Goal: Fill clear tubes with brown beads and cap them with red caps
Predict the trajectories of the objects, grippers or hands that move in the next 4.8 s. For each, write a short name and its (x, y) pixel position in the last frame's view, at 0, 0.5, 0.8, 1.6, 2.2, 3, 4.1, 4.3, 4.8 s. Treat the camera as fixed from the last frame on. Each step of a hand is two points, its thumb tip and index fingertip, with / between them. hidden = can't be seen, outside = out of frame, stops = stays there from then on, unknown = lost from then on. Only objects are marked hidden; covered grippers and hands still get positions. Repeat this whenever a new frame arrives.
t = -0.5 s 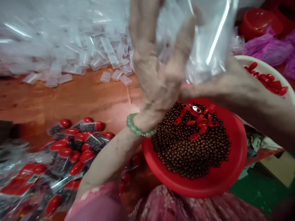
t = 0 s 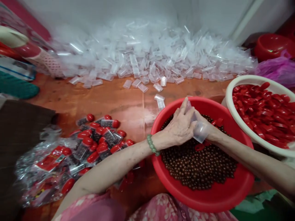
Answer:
bunch of empty clear tubes: (196, 124) (182, 127) (182, 127) (182, 127) (189, 126) (195, 124) (186, 125) stops
clear plastic tube: hidden hidden hidden (194, 125) (205, 158) (188, 163) (194, 150) (190, 150) (188, 145)
left hand: (194, 122)/(198, 111) (166, 98)/(176, 90) (163, 110)/(167, 99) unknown
right hand: (182, 123)/(181, 104) (197, 126)/(202, 108) (199, 130)/(199, 110) (192, 129)/(194, 127) (204, 165)/(200, 158) (189, 170)/(180, 160) (196, 159)/(188, 141) (196, 158)/(187, 143) (194, 157)/(186, 133)

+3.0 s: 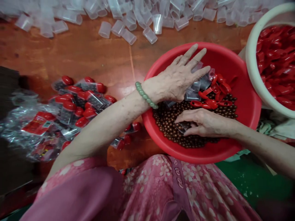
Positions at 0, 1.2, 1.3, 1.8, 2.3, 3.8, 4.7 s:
bunch of empty clear tubes: (196, 85) (185, 78) stops
clear plastic tube: (183, 127) (191, 111) (187, 112) (185, 106) (183, 109) (173, 102) (174, 104)
red cap: hidden hidden hidden hidden hidden (208, 95) (199, 102)
left hand: (181, 89)/(209, 68) (199, 129)/(206, 99) (197, 128)/(205, 100) (191, 117)/(198, 97) (196, 121)/(203, 105) (185, 116)/(185, 92) (189, 123)/(186, 90)
right hand: (184, 133)/(174, 124) (193, 120)/(186, 101) (193, 120)/(184, 104) (191, 119)/(184, 91) (191, 112)/(181, 103) (212, 102)/(213, 97) (207, 111)/(198, 103)

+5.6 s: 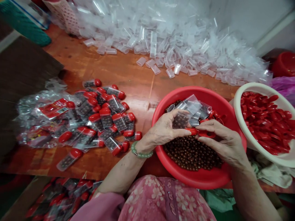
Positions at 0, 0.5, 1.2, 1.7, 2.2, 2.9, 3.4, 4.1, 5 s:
clear plastic tube: (181, 120) (179, 119) (180, 120) (183, 122) (182, 120) (181, 123) (181, 123) (210, 106) (187, 118)
red cap: (193, 131) (193, 130) (197, 133) (191, 113) (189, 115) (184, 114) (185, 115) (220, 98) (191, 108)
left hand: (196, 134)/(191, 116) (194, 132)/(188, 116) (195, 134)/(190, 118) (193, 131)/(196, 126) (192, 126)/(192, 126) (194, 123)/(194, 124) (193, 129)/(193, 125) (189, 120)/(190, 115) (192, 125)/(196, 114)
right hand: (198, 138)/(196, 128) (197, 134)/(194, 126) (192, 135)/(190, 132) (185, 115)/(189, 110) (180, 127)/(185, 109) (176, 127)/(178, 106) (177, 128)/(179, 107) (191, 114)/(206, 93) (182, 123)/(186, 103)

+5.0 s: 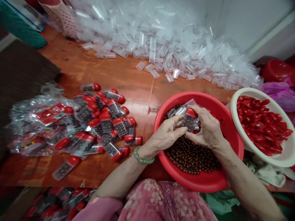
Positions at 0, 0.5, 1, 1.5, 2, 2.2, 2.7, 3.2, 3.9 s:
clear plastic tube: (189, 123) (171, 115) (136, 112) (100, 109) stops
red cap: (192, 113) (172, 105) (141, 105) (110, 105) stops
clear plastic tube: hidden hidden (189, 127) (183, 126) (186, 134) (190, 130) (182, 144) (180, 151) (180, 151)
left hand: (195, 130)/(197, 119) (177, 121)/(177, 121) (123, 112)/(119, 94) (170, 121)/(177, 110) (174, 122)/(178, 112) (174, 122)/(179, 112) (173, 121)/(179, 113) (176, 143)/(184, 133) (178, 139)/(180, 134)
right hand: (183, 128)/(187, 108) (185, 131)/(191, 101) (190, 132)/(188, 128) (183, 132)/(180, 123) (186, 140)/(180, 130) (189, 137)/(189, 130) (176, 157)/(172, 144) (179, 148)/(176, 144) (187, 149)/(178, 142)

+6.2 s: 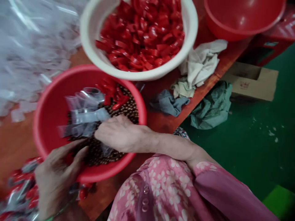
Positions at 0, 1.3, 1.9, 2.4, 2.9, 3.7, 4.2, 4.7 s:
clear plastic tube: (106, 149) (106, 149) (112, 135) (106, 144) (48, 169) (29, 168) (28, 166) (10, 170)
red cap: hidden hidden hidden hidden (60, 165) (60, 165) (60, 165) (127, 128)
left hand: (88, 149)/(87, 139) (78, 151)/(89, 143) (73, 152)/(83, 143) (60, 156)/(75, 145) (52, 176)/(42, 164) (39, 167)/(52, 151) (26, 171)/(44, 154) (11, 180)/(20, 155)
right hand: (103, 132)/(103, 132) (111, 140)/(102, 147) (113, 132)/(112, 132) (110, 149)/(107, 148) (46, 192)/(67, 170) (21, 180)/(18, 166) (30, 173)/(37, 159) (125, 133)/(125, 130)

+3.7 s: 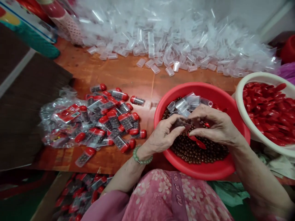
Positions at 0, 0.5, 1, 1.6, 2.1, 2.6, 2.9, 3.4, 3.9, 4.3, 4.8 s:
clear plastic tube: (183, 125) (183, 123) (177, 117) (185, 121) (179, 117) (179, 116) (179, 115) (182, 117) (181, 117) (180, 118) (179, 119)
red cap: (198, 142) (198, 142) (193, 139) (201, 125) (196, 126) (195, 121) (192, 122) (185, 103) (185, 110) (183, 112) (182, 113)
left hand: (187, 129)/(190, 124) (187, 128)/(190, 124) (185, 127)/(185, 114) (198, 127)/(195, 119) (193, 125)/(187, 114) (193, 124)/(186, 114) (191, 126)/(186, 113) (192, 125)/(193, 113) (191, 120)/(191, 117) (189, 119)/(192, 115) (189, 119)/(191, 118)
right hand: (189, 133)/(187, 122) (186, 131)/(193, 126) (195, 143)/(195, 141) (203, 130)/(196, 125) (197, 134)/(193, 121) (197, 126)/(195, 118) (193, 127)/(188, 119) (186, 102)/(185, 98) (184, 119)/(183, 107) (179, 123)/(178, 103) (177, 124)/(176, 104)

